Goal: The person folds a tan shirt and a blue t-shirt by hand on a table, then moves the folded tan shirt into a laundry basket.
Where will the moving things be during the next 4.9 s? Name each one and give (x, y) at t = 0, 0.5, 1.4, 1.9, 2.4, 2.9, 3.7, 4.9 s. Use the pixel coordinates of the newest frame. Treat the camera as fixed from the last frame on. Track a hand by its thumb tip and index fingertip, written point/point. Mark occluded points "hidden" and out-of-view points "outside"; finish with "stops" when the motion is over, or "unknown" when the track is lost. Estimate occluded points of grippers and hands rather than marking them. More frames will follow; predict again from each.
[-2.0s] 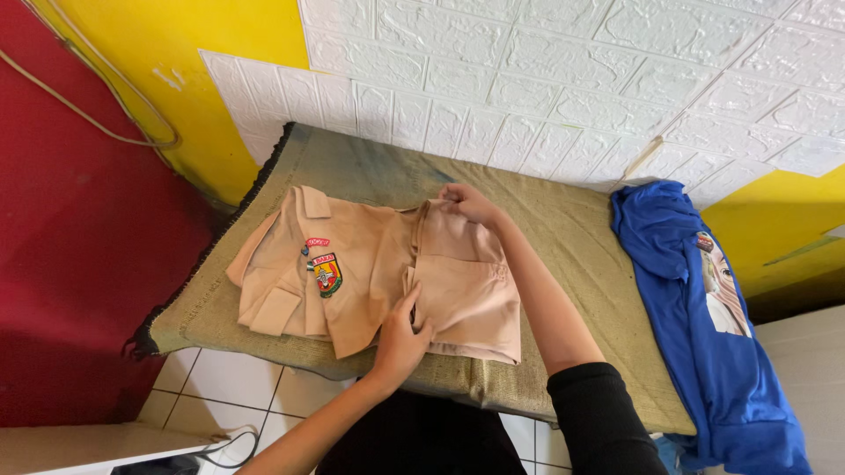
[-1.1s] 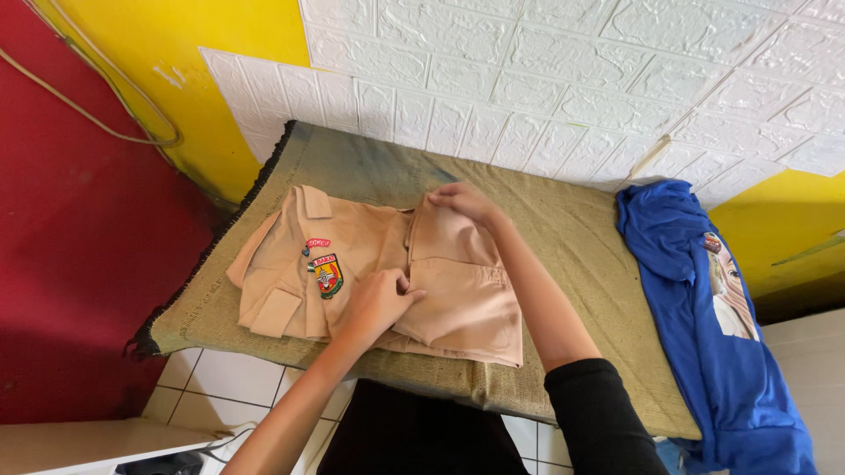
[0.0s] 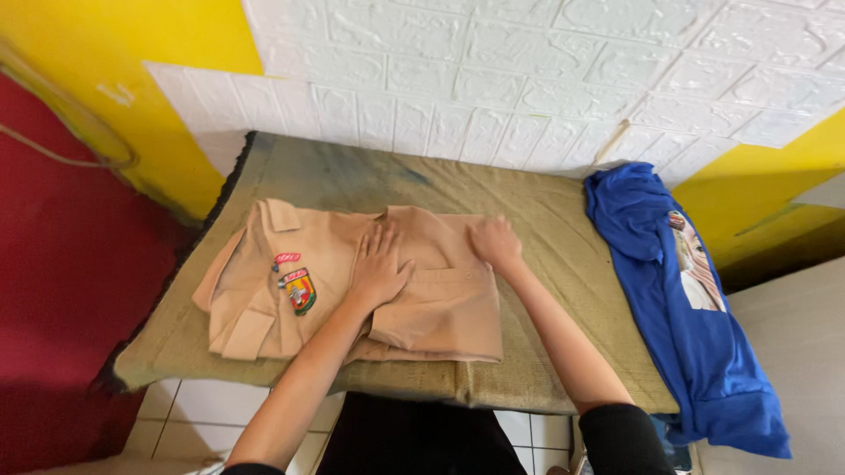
tan collared shirt: (357, 282) (351, 279) (450, 261) (447, 256) (446, 255) (453, 246) stops
left hand: (413, 264)/(397, 229) (406, 245)/(380, 217) (493, 218)/(477, 225) (486, 223)/(472, 229) (474, 201)/(464, 203) (485, 280)/(475, 278) (416, 271)/(401, 250) (396, 209)/(382, 210)
right hand: (468, 226)/(489, 229) (475, 250)/(468, 236) (565, 244)/(577, 230) (565, 241)/(578, 223) (545, 244)/(556, 225) (507, 272)/(504, 249) (464, 308)/(454, 289) (405, 276)/(412, 276)

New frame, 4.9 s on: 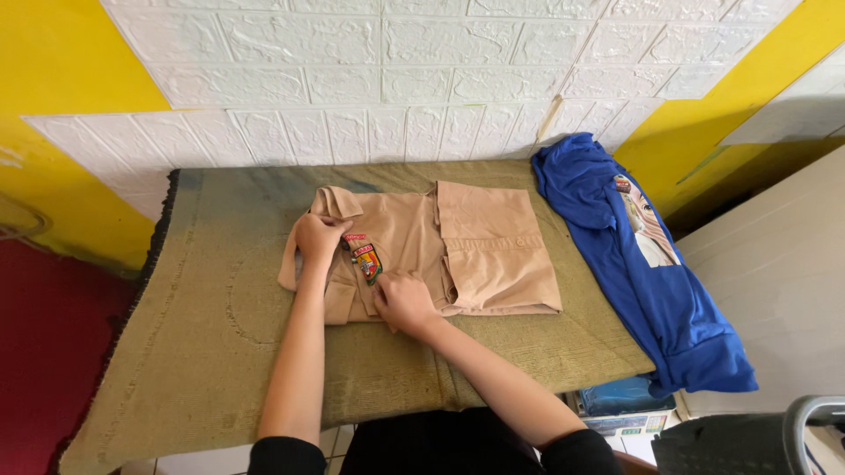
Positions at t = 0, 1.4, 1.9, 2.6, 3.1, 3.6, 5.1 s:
left hand: (351, 220)/(337, 223) (439, 294)/(428, 264) (451, 281)/(447, 277) (446, 251)/(442, 237) (463, 271)/(466, 253) (468, 285)/(454, 262) (477, 231)/(454, 204)
right hand: (374, 289)/(381, 288) (465, 278)/(459, 255) (517, 241)/(500, 236) (461, 268)/(451, 241) (497, 251)/(485, 236) (545, 281)/(557, 276) (518, 225)/(513, 226)

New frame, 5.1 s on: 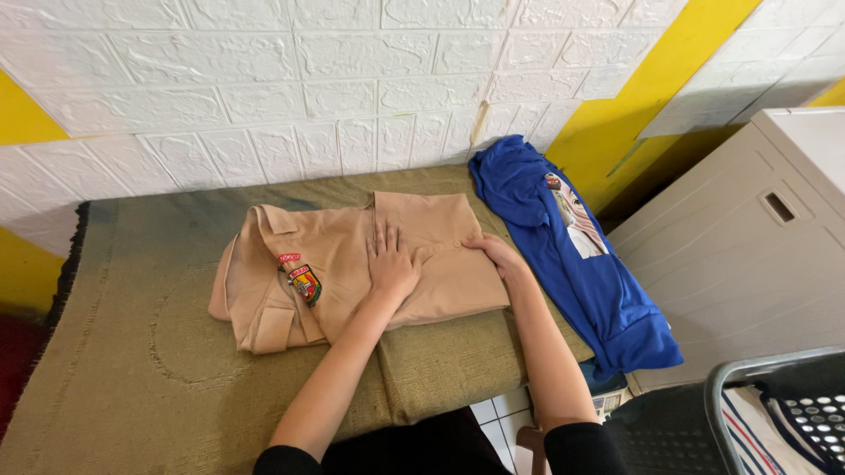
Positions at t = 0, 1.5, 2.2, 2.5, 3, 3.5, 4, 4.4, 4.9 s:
tan collared shirt: (359, 269) (385, 258) (385, 251) (392, 248) (393, 148) (397, 248) (402, 239) (401, 258) (401, 262)
left hand: (423, 247)/(398, 222) (349, 240)/(349, 219) (343, 243)/(324, 226) (333, 233)/(327, 225) (298, 218)/(338, 219) (335, 238)/(314, 242) (338, 255)/(335, 265) (338, 297)/(320, 299) (367, 225)/(349, 226)
right hand: (464, 238)/(460, 239) (370, 243)/(371, 219) (434, 228)/(430, 227) (432, 231)/(433, 228) (427, 200)/(382, 179) (452, 252)/(471, 249) (469, 243)/(471, 236) (464, 275)/(478, 269) (420, 242)/(407, 226)

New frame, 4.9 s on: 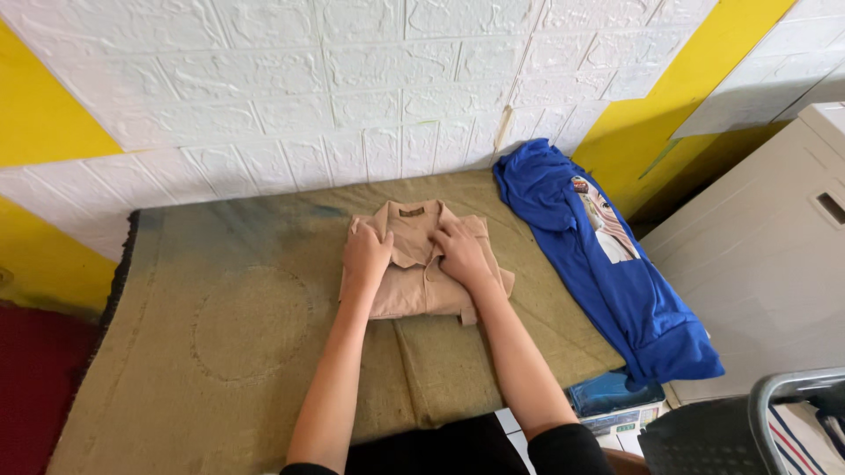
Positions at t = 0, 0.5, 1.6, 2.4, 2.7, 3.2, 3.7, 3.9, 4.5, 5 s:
left hand: (389, 229)/(371, 231) (409, 251)/(410, 242) (424, 255)/(439, 248) (346, 218)/(342, 227) (364, 225)/(353, 232) (366, 225)/(358, 230) (364, 262)/(348, 288) (362, 300)/(347, 304) (357, 285)/(344, 287) (413, 294)/(402, 276)
right hand: (442, 246)/(429, 230) (450, 237)/(438, 230) (476, 213)/(472, 209) (488, 213)/(491, 215) (480, 220)/(484, 230) (487, 219)/(493, 223) (440, 229)/(449, 221) (368, 290)/(361, 264) (369, 285)/(365, 256) (476, 280)/(491, 250)

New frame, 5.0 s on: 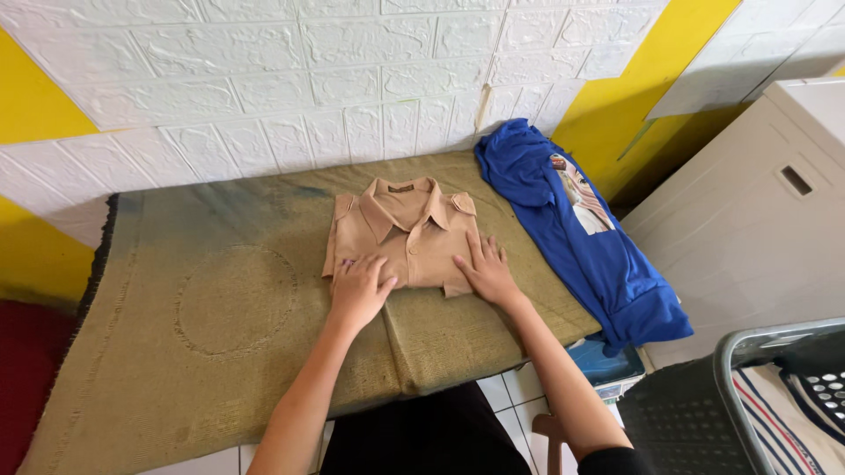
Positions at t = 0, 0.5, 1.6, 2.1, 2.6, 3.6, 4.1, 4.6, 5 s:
tan collared shirt: (404, 240) (412, 240) (420, 225) (491, 149) (684, 178) outside outside outside outside
left hand: (395, 272)/(385, 255) (353, 226)/(338, 247) (346, 232)/(369, 216) (381, 148)/(412, 127) (546, 131)/(583, 113) outside outside outside outside
right hand: (456, 259)/(471, 231) (474, 211)/(480, 233) (508, 203)/(479, 192) (648, 112)/(596, 88) outside outside outside outside outside

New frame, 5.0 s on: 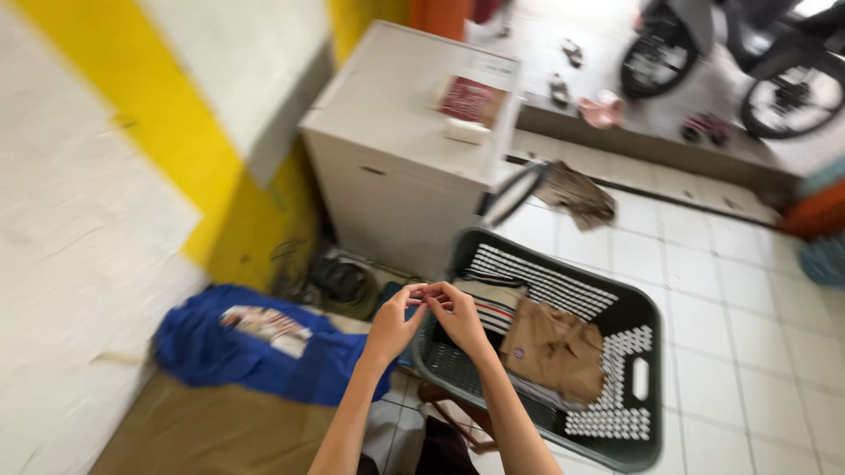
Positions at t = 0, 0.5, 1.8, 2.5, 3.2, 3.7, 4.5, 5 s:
blue printed t-shirt: (271, 346) (271, 346) (311, 341) (308, 349) (312, 346) (288, 362) (267, 422) (273, 431)
left hand: (428, 304)/(425, 284) (279, 356)/(270, 338) (225, 382)/(216, 379) (188, 376)/(192, 365) (202, 378)/(191, 368) (140, 416)/(136, 405) (165, 458)/(155, 450) outside
right hand: (428, 299)/(424, 291) (289, 342)/(283, 333) (243, 365)/(235, 355) (221, 397)/(218, 397) (219, 366)/(217, 359) (256, 333)/(248, 326) (203, 413)/(197, 407) (207, 421)/(196, 418)

